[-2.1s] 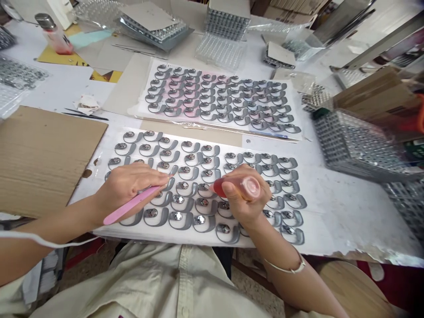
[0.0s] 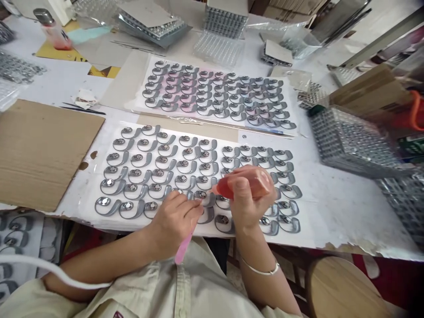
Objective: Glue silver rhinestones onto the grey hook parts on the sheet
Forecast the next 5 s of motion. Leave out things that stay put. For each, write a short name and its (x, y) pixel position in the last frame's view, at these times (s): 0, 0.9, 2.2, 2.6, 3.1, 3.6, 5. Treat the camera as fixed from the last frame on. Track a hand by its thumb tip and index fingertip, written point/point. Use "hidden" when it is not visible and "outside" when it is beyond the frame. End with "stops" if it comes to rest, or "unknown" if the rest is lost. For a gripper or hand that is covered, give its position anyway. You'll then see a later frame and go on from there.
red glue squeeze bottle: (242, 185) (228, 184) (230, 186) (234, 187) (231, 187) (236, 191) (234, 195)
right hand: (236, 178)/(232, 178) (219, 176)/(220, 180) (220, 177)/(221, 181) (223, 177)/(224, 181) (220, 177)/(223, 182) (222, 180)/(227, 186) (221, 188)/(226, 189)

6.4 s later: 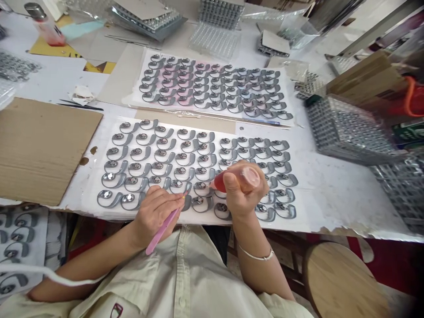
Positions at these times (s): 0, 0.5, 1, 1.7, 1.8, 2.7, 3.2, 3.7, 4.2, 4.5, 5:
red glue squeeze bottle: (237, 179) (282, 163) (316, 191) (344, 197) (340, 196) (297, 193) (301, 193) (277, 181) (274, 181) (266, 182) (232, 187)
pink tweezers: (164, 226) (156, 233) (152, 213) (149, 219) (160, 229) (195, 206) (162, 188) (152, 208) (147, 237) (162, 247) (178, 239)
left hand: (180, 203)/(186, 203) (174, 208)/(180, 208) (176, 199)/(180, 197) (173, 198)/(179, 197) (182, 204)/(189, 203) (197, 197)/(190, 195) (174, 190)/(187, 184) (157, 215)/(178, 193) (167, 226)/(176, 220) (183, 224)/(190, 217) (191, 214)/(197, 211)
right hand: (222, 173)/(228, 175) (321, 150)/(281, 158) (356, 182)/(314, 184) (401, 212)/(347, 198) unknown

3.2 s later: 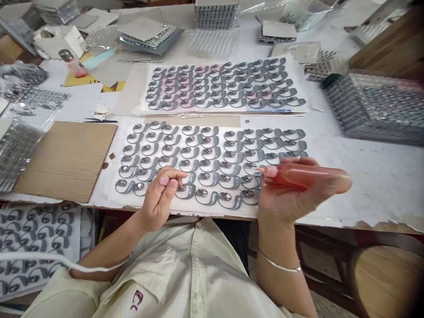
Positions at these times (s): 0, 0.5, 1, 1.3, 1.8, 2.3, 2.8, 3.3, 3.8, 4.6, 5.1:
red glue squeeze bottle: (308, 178) (278, 167) (275, 167) (265, 169) (233, 177) (225, 177) (224, 178) (227, 177) (226, 177) (228, 178) (231, 181)
pink tweezers: (167, 181) (157, 196) (158, 226) (171, 235) (186, 229) (187, 234) (188, 234) (188, 234) (187, 234) (188, 233) (185, 229)
left hand: (177, 182)/(189, 176) (161, 201)/(179, 183) (176, 217)/(183, 211) (190, 215)/(195, 208) (198, 207)/(203, 203) stops
right hand: (332, 173)/(300, 162) (284, 160)/(275, 149) (273, 160)/(269, 152) (269, 163)/(254, 157) (224, 174)/(224, 171) (211, 173)/(214, 177) (210, 175)/(213, 179) (213, 174)/(216, 176) (213, 175)/(214, 178) (213, 176)/(216, 180) (215, 177)/(219, 182)

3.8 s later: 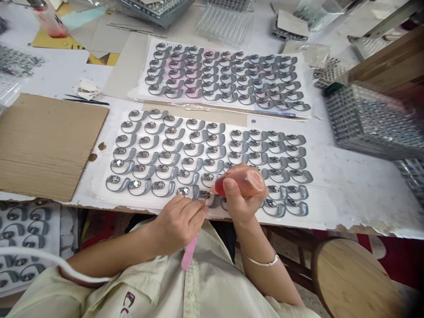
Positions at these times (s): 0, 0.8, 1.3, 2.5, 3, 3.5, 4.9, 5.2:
red glue squeeze bottle: (238, 183) (242, 184) (245, 188) (302, 208) (261, 204) (254, 202) (249, 208) (246, 209)
pink tweezers: (192, 241) (192, 241) (190, 236) (184, 234) (184, 225) (183, 225) (170, 232) (173, 231)
left hand: (204, 210)/(208, 208) (203, 211)/(209, 208) (201, 211)/(209, 209) (200, 210)/(207, 209) (204, 207)/(208, 208) (205, 207)/(207, 208) (193, 212)/(196, 211) (194, 210)/(196, 209)
right hand: (223, 178)/(224, 182) (224, 180)/(228, 185) (226, 181)/(231, 188) (300, 211)/(303, 183) (249, 197)/(252, 197) (241, 193)/(244, 196) (235, 203)/(239, 200) (232, 204)/(235, 200)

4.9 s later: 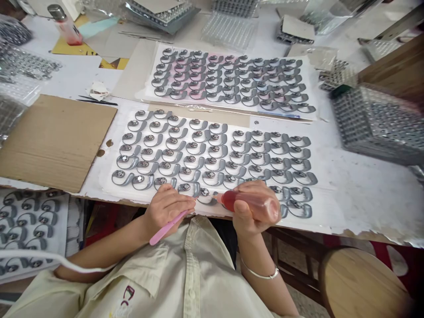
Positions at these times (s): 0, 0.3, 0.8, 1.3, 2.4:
red glue squeeze bottle: (248, 204) (245, 204) (242, 204) (240, 205) (256, 202)
pink tweezers: (170, 224) (173, 224) (174, 223) (174, 223) (166, 240)
left hand: (193, 207)/(196, 206) (195, 206)/(196, 204) (195, 205)/(197, 204) (195, 205)/(197, 204) (190, 218)/(195, 218)
right hand: (234, 198)/(238, 197) (231, 200)/(235, 196) (227, 202)/(232, 195) (226, 201)/(232, 195) (276, 199)/(247, 194)

